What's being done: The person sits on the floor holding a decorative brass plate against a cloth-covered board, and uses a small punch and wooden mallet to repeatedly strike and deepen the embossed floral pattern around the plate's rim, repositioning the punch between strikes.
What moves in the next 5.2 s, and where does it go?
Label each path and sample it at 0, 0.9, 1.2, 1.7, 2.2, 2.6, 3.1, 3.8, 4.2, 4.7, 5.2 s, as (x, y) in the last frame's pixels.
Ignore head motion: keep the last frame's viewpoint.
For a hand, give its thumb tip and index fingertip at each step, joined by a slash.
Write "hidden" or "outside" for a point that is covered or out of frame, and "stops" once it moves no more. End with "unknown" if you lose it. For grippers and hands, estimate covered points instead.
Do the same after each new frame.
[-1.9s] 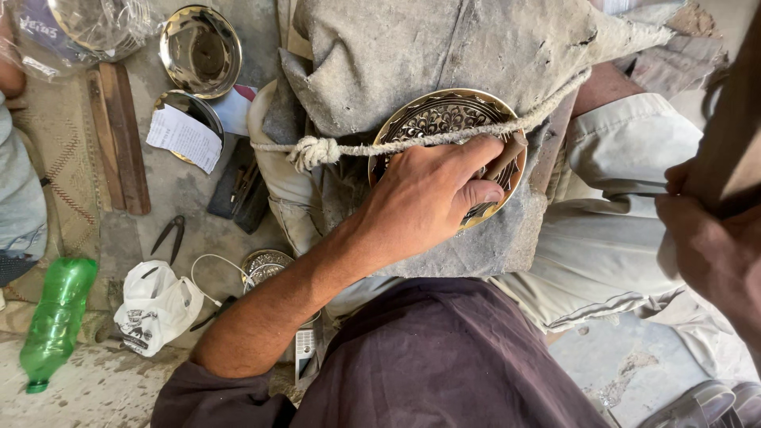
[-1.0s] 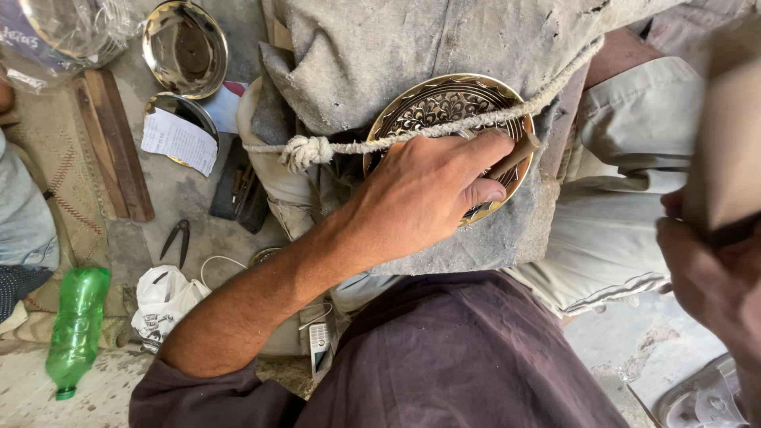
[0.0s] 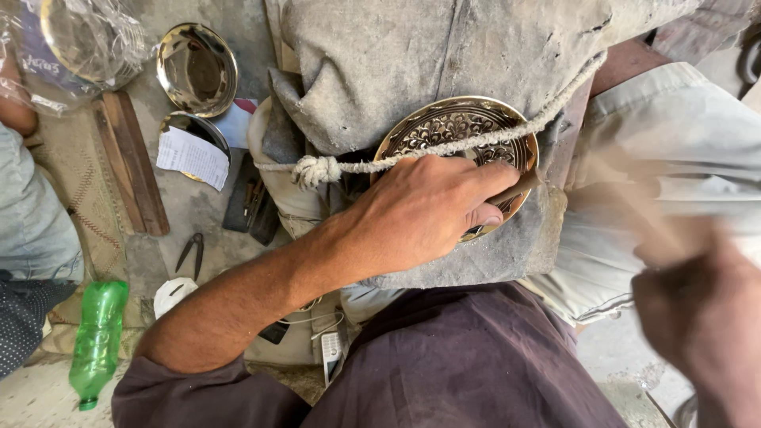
engraved brass plate: (455, 168) (472, 163) (474, 162) (474, 162) (474, 162) (474, 162) (474, 162) (478, 164) (479, 158) stops
small metal punch: (514, 189) (335, 154) (477, 165) (536, 135) (537, 141) (536, 145) (541, 151) (386, 178) (388, 165) stops
flat wooden mallet stick: (642, 214) outside outside outside outside outside outside outside (677, 186) (687, 91) (745, 74)
left hand: (504, 219)/(494, 199) (350, 172)/(326, 137) (503, 199)/(491, 159) (547, 174)/(537, 137) (549, 179)/(532, 145) (546, 181)/(533, 149) (546, 186)/(530, 159) (406, 197)/(387, 188) (411, 180)/(399, 167) (408, 179)/(398, 166) (410, 179)/(397, 173)
right hand: (652, 274)/(663, 238) (547, 86)/(602, 45) (708, 149)/outside outside outside outside outside outside outside (666, 43)/outside (730, 37)/outside

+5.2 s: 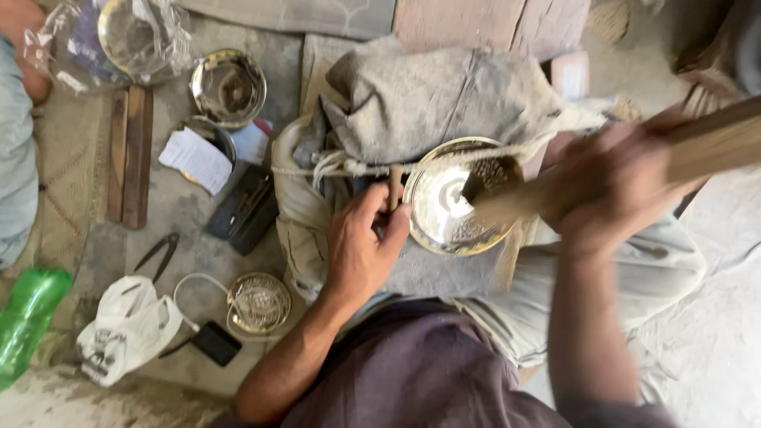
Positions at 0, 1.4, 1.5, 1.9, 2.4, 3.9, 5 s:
engraved brass plate: (464, 196) (444, 178) (446, 181) (447, 193) stops
small metal punch: (395, 190) (383, 179) (386, 183) (391, 245) (489, 194) (493, 193) (489, 201)
flat wooden mallet stick: (630, 166) (556, 210) (558, 213) (666, 266) (681, 249) hidden (609, 218)
left hand: (409, 206)/(399, 201) (397, 183)/(387, 189) (399, 189)/(386, 193) (393, 253)/(389, 228) (495, 219)/(489, 194) (496, 224)/(485, 202) (487, 234)/(477, 212)
right hand: (622, 144)/(665, 120) (549, 217)/(541, 189) (547, 224)/(547, 195) (627, 284)/(659, 264) (643, 248)/(657, 241) (636, 232)/(640, 228) (615, 255)/(616, 252)

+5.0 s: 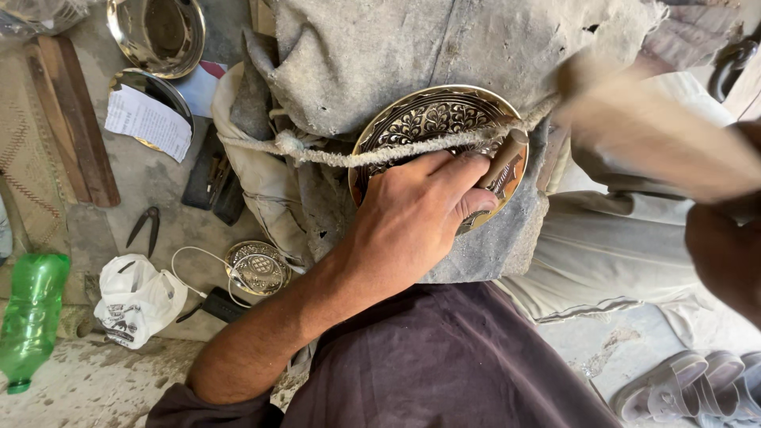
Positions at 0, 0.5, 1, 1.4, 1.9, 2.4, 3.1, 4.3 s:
small metal punch: (502, 159) (502, 166) (502, 170) (503, 174) (502, 181) (503, 186) (311, 147) (482, 128)
flat wooden mallet stick: (666, 143) (716, 195) (648, 170) (700, 172) (652, 214) (659, 215) (606, 136) outside
left hand: (499, 206)/(485, 175) (491, 208)/(478, 185) (488, 207)/(480, 184) (480, 208)/(476, 187) (464, 199)/(474, 186) (455, 202)/(465, 191) (324, 175)/(301, 138) (496, 164)/(484, 119)
right hand: (668, 192)/(670, 187) (655, 202)/(665, 193) (652, 233)/(663, 226) (644, 239)/(657, 235) (630, 258)/(642, 258) (621, 273)/(637, 269) (531, 214)/(565, 177) (672, 215)/(736, 182)

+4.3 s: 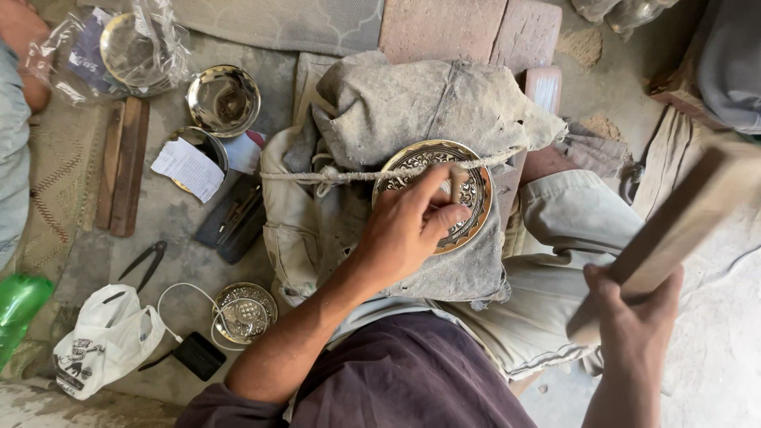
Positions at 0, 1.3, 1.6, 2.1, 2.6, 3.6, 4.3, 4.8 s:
small metal punch: (457, 187) (472, 201) (473, 205) (473, 215) (475, 223) (477, 235) (474, 244) (384, 191)
flat wooden mallet stick: (660, 244) (632, 173) (652, 205) (634, 208) (582, 249) (615, 278) (606, 289) (601, 249)
left hand: (466, 210)/(458, 182) (478, 228)/(467, 206) (476, 230)/(467, 210) (474, 237)/(469, 215) (468, 247)/(471, 221) (464, 255)/(464, 234) (456, 263)/(453, 246) (400, 209)/(399, 192)
right hand: (593, 271)/(631, 250) (620, 236)/(609, 208) (613, 260)/(614, 245) (606, 274)/(609, 244) (594, 295)/(593, 271) (566, 302)/(583, 269) (552, 318)/(570, 290) (529, 302)/(548, 286)

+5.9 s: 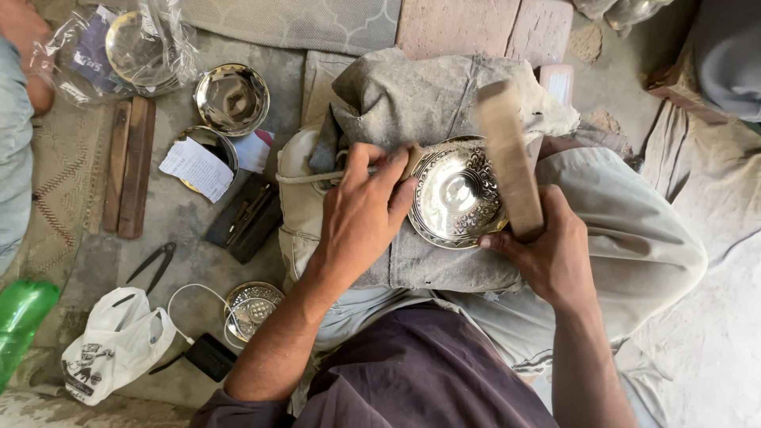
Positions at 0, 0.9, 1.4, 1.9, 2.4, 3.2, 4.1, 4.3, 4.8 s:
small metal punch: (410, 162) (441, 153) (525, 196) (524, 204) (525, 204) (487, 202) (500, 192) (500, 192) (494, 183)
flat wooden mallet stick: (512, 166) (604, 189) (613, 257) (580, 325) (583, 306) (631, 255) (618, 157) (599, 202) (623, 141)
left hand: (412, 183)/(404, 149) (462, 168)/(450, 145) (499, 167)/(515, 175) (502, 181)/(508, 185) (503, 180)/(512, 181) (493, 231)/(484, 204) (504, 219)/(493, 198) (504, 220)/(492, 200) (508, 209)/(491, 198)
right hand: (484, 241)/(528, 209) (548, 245)/(588, 211) (559, 269)/(607, 251) (532, 318)/(592, 310) (525, 304)/(576, 287) (588, 289)/(611, 280) (617, 241)/(636, 226) (619, 244)/(638, 228) (628, 222)/(644, 204)

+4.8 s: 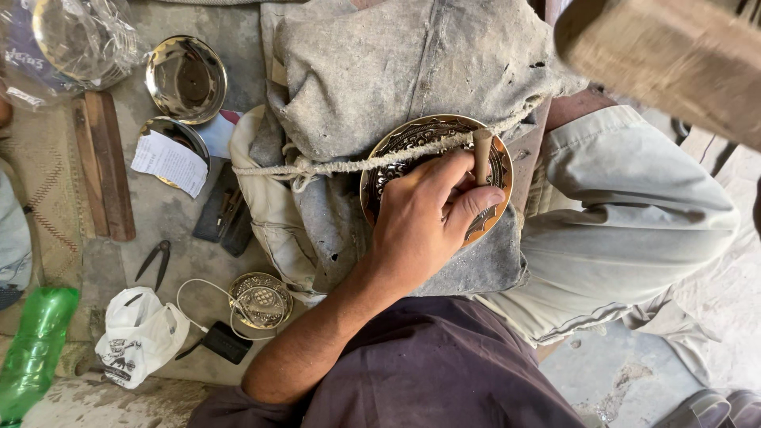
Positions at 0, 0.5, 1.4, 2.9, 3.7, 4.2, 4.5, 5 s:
small metal punch: (482, 158) (493, 159) (494, 163) (498, 181) (502, 191) (507, 201) (508, 205) (506, 213)
flat wooden mallet stick: (678, 65) (652, 106) (667, 123) (734, 168) (715, 186) (693, 227) (645, 237) (642, 235)
left hand: (501, 194)/(480, 177) (506, 194)/(491, 170) (503, 201)/(483, 183) (498, 216)/(484, 191) (496, 230)/(483, 202) (491, 237)/(478, 215) (487, 239)/(477, 223) (475, 233)/(480, 222)
right hand: (678, 177)/(702, 152) (695, 156)/(718, 127) (702, 176)/(718, 146) (698, 227)/(698, 198) (663, 253)/(670, 242) (647, 274)/(660, 266) (637, 287)/(652, 268) (608, 295)/(640, 268)

